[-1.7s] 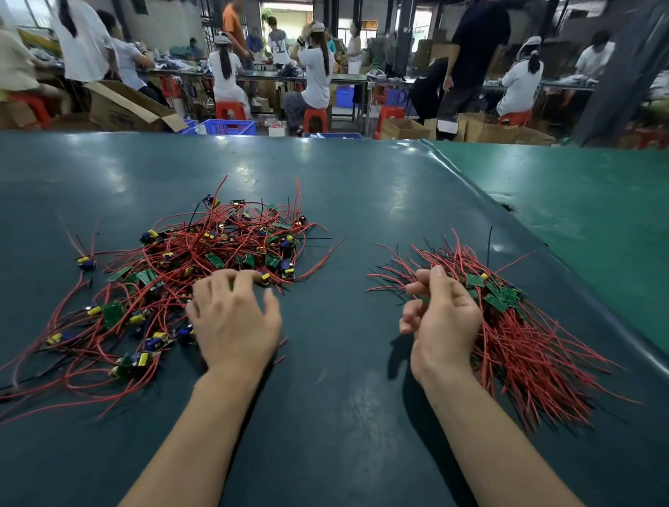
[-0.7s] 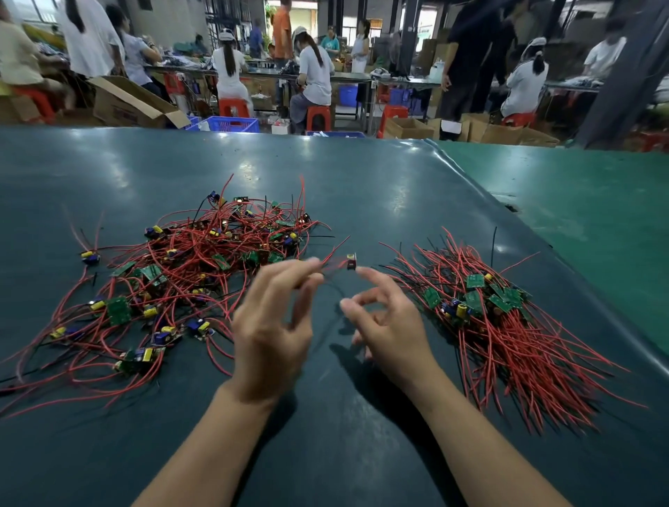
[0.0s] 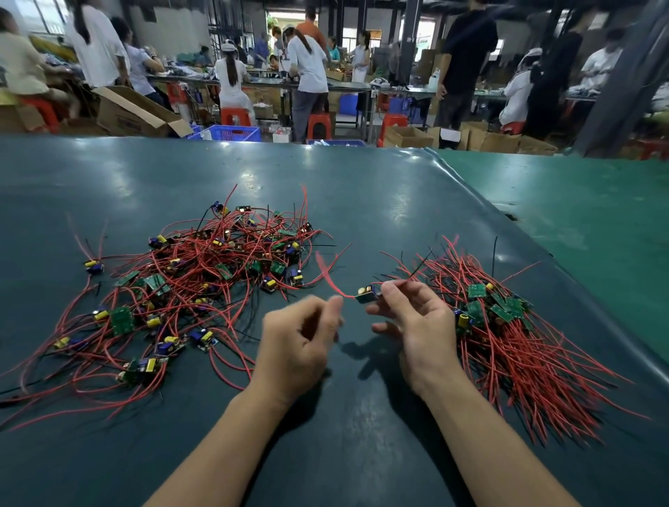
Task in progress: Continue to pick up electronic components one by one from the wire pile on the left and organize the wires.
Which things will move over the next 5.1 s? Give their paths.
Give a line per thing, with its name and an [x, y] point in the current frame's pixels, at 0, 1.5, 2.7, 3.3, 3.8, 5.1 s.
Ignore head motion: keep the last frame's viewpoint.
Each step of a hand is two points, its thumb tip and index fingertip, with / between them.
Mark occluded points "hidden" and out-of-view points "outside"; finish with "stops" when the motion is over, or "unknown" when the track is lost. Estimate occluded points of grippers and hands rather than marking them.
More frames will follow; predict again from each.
small circuit board with red wires: [367, 294] [305, 280] [297, 281] [322, 283] [351, 304] [357, 312]
left hand: [337, 293]/[337, 319] [310, 279]/[306, 280] [308, 280]/[303, 278] [325, 289]/[330, 264] [352, 311]/[347, 284] [354, 315]/[353, 302]
right hand: [383, 286]/[386, 289] [408, 270]/[424, 295] [444, 266]/[433, 274] [347, 297]/[347, 278] [369, 286]/[356, 293] [432, 276]/[432, 293]

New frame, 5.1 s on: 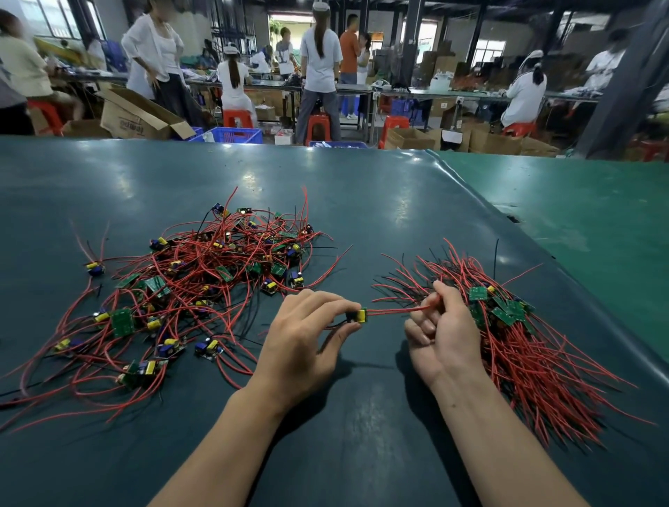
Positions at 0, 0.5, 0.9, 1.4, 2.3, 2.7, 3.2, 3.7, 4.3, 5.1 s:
left hand: [355, 318]/[353, 305] [345, 314]/[344, 301] [336, 313]/[339, 293] [287, 293]/[275, 277] [246, 291]/[238, 292] [286, 281]/[262, 268] [249, 296]/[245, 281] [371, 328]/[379, 315] [326, 309]/[315, 293] [344, 297]/[371, 317]
right hand: [433, 279]/[433, 297] [462, 265]/[439, 288] [356, 294]/[352, 320] [466, 265]/[439, 274] [379, 300]/[367, 296] [366, 305]/[355, 302] [363, 311]/[352, 307] [338, 334]/[324, 310] [399, 281]/[398, 276] [404, 284]/[405, 272]

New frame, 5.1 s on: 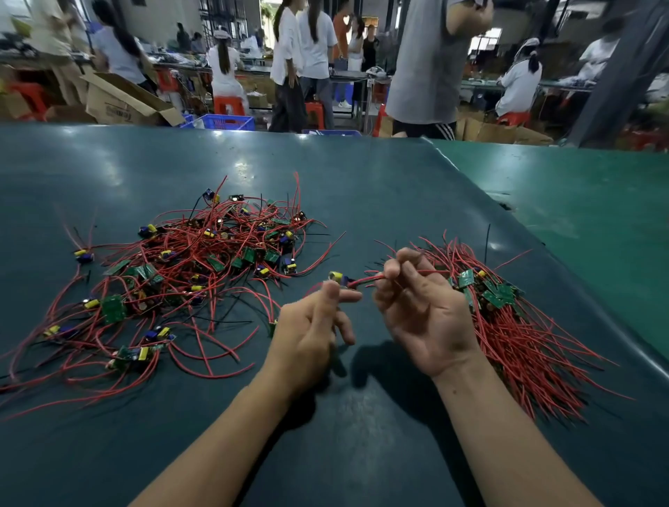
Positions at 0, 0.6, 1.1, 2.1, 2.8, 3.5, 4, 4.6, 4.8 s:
small circuit board with red wires: [340, 278] [349, 302] [328, 281] [310, 276] [345, 295] [550, 319] stops
small circuit board with red wires: [273, 327] hidden hidden hidden hidden [284, 316] [341, 309] [340, 280] [326, 289]
left hand: [336, 280]/[363, 301] [344, 299]/[346, 297] [335, 289]/[323, 281] [312, 280]/[301, 276] [334, 303]/[339, 293] [307, 308]/[285, 301] [360, 321]/[342, 301] [339, 296]/[314, 283] [343, 298]/[331, 283]
right hand: [396, 267]/[397, 254] [348, 286]/[343, 293] [382, 266]/[376, 273] [325, 303]/[324, 274] [327, 304]/[326, 309] [372, 281]/[360, 297] [347, 298]/[342, 304] [371, 273]/[356, 277] [357, 280]/[343, 286]

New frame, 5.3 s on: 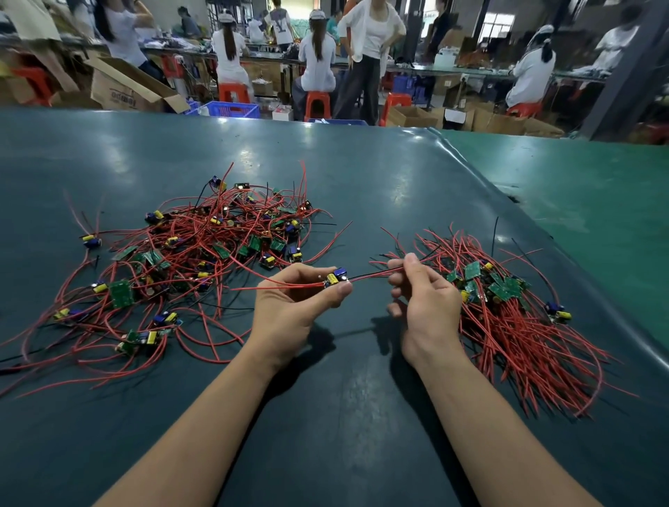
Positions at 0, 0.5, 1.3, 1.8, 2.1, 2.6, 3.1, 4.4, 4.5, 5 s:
small circuit board with red wires: [334, 277] [337, 283] [333, 284] [329, 279] [321, 273] [285, 256] [302, 249] [346, 322] [343, 322] [340, 286]
left hand: [347, 291]/[337, 277] [349, 299]/[340, 284] [346, 299]/[336, 284] [342, 292]/[332, 280] [336, 286]/[326, 275] [288, 256]/[269, 261] [319, 264]/[313, 248] [349, 321]/[346, 324] [349, 320]/[345, 323] [337, 283]/[342, 297]
right hand: [406, 256]/[389, 266] [417, 264]/[413, 279] [352, 276]/[343, 286] [378, 263]/[364, 278] [424, 255]/[406, 264] [440, 254]/[413, 269] [382, 256]/[361, 273] [409, 256]/[401, 273] [416, 257]/[406, 274] [328, 290]/[333, 324]

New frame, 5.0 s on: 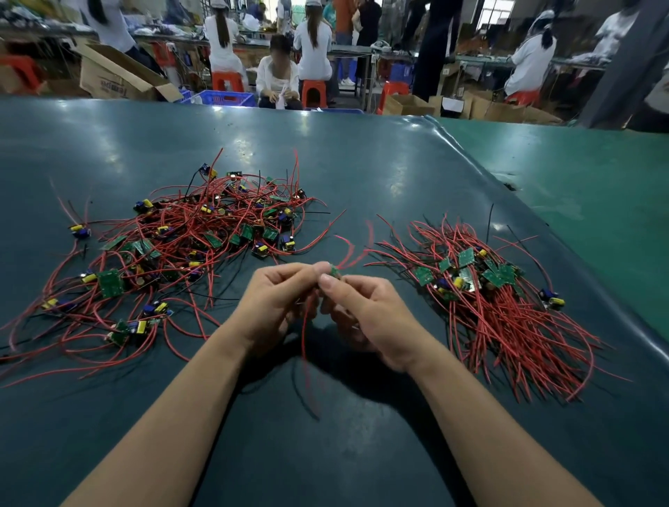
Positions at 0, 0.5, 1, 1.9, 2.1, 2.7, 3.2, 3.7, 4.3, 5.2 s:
small circuit board with red wires: [331, 273] [438, 237] [481, 269] stops
small circuit board with red wires: hidden hidden hidden [348, 266] [372, 262] [335, 265] [324, 270] [303, 259] [332, 269] [286, 263]
left hand: [329, 270]/[334, 283] [248, 228]/[271, 245] [238, 258]/[215, 237] [323, 264]/[321, 267] [312, 252]/[322, 260] [332, 263]/[337, 279] [326, 258]/[331, 280] [307, 249]/[305, 269] [330, 258]/[327, 283] [286, 241]/[287, 249]
right hand: [319, 277]/[325, 311] [425, 230]/[398, 249] [417, 240]/[384, 258] [335, 282]/[348, 232] [353, 258]/[350, 255] [345, 253]/[315, 270] [360, 242]/[338, 248] [408, 229]/[384, 241] [340, 261]/[327, 259] [417, 228]/[413, 240]

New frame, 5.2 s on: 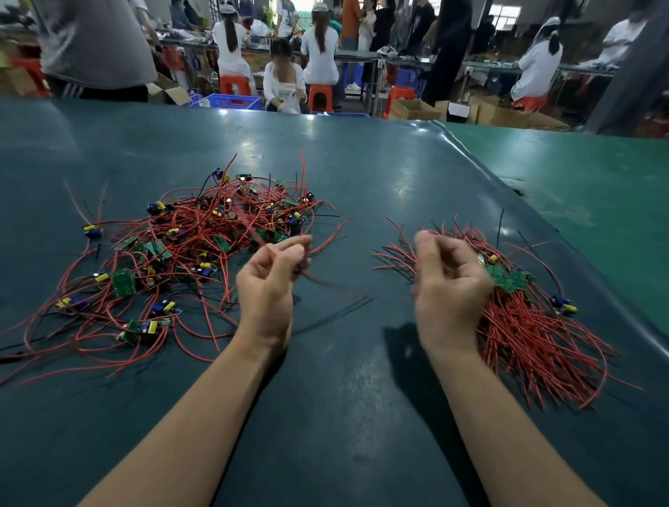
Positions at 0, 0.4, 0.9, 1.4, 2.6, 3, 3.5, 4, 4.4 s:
small circuit board with red wires: [298, 266] [340, 268] [345, 274] [340, 277] [492, 276] stops
small circuit board with red wires: hidden hidden hidden hidden hidden hidden hidden [368, 257] [356, 273]
left hand: [298, 244]/[299, 252] [349, 273]/[335, 257] [352, 279]/[344, 263] [344, 282]/[336, 267] [249, 262]/[226, 246] [237, 262]/[215, 251] [213, 232]/[215, 221] [358, 286]/[346, 282] [383, 320]/[350, 319]
right hand: [429, 233]/[425, 245] [357, 263]/[347, 249] [375, 251]/[360, 261] [438, 237]/[425, 245] [445, 254]/[422, 258] [395, 260]/[377, 271] [379, 263]/[367, 275] [379, 257]/[373, 254] [345, 276]/[358, 269]

